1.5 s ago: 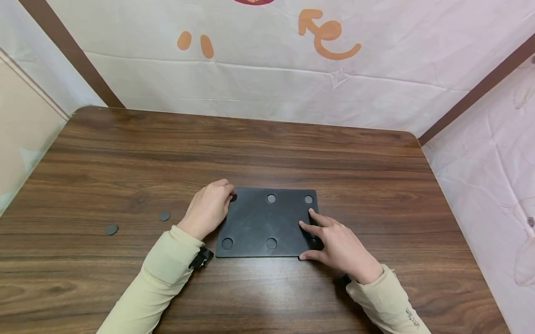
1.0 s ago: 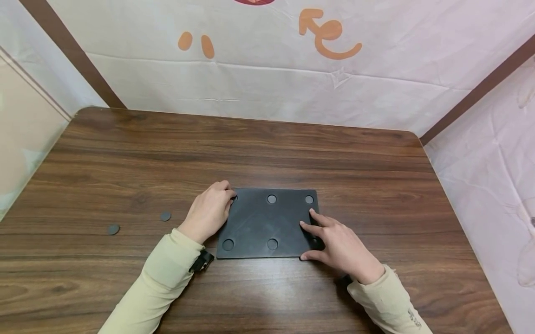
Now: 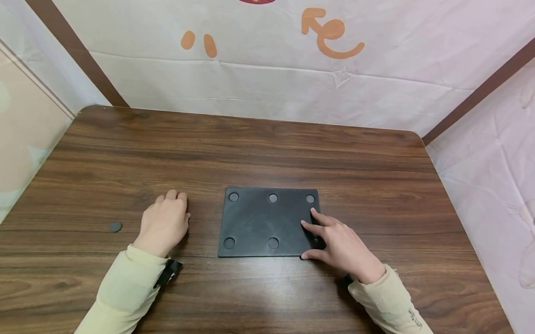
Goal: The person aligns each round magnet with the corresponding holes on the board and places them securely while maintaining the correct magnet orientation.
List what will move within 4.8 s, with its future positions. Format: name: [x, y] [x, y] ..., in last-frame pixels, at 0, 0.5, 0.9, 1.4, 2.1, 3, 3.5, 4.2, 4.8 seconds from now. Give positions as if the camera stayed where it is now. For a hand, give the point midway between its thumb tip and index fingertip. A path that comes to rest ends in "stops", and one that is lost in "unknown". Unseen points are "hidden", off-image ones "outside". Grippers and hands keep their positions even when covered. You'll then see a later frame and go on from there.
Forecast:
round dark gray magnet: hidden hidden hidden hidden [227, 232] [233, 239] [231, 243] stops
left hand: [178, 207] [162, 214] [161, 214] [174, 211] [218, 231] [223, 238] [222, 239] [215, 233] [189, 224]

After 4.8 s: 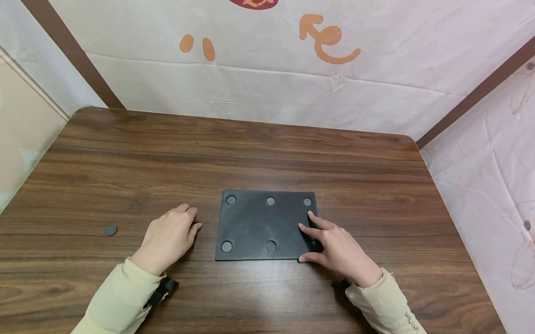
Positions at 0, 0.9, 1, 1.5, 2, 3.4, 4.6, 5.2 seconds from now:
left hand: [186, 227] [163, 223] [160, 223] [138, 225] [127, 225] [113, 226] [128, 224] [160, 221]

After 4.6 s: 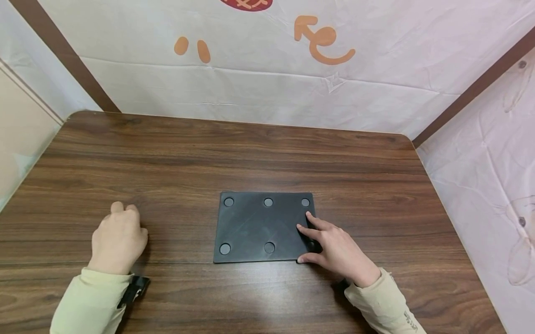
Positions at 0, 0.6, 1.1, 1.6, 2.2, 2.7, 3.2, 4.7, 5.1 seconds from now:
left hand: [125, 228] [157, 225] [180, 222] [201, 225] [214, 231] [223, 230] [236, 237] [256, 244] [258, 244]

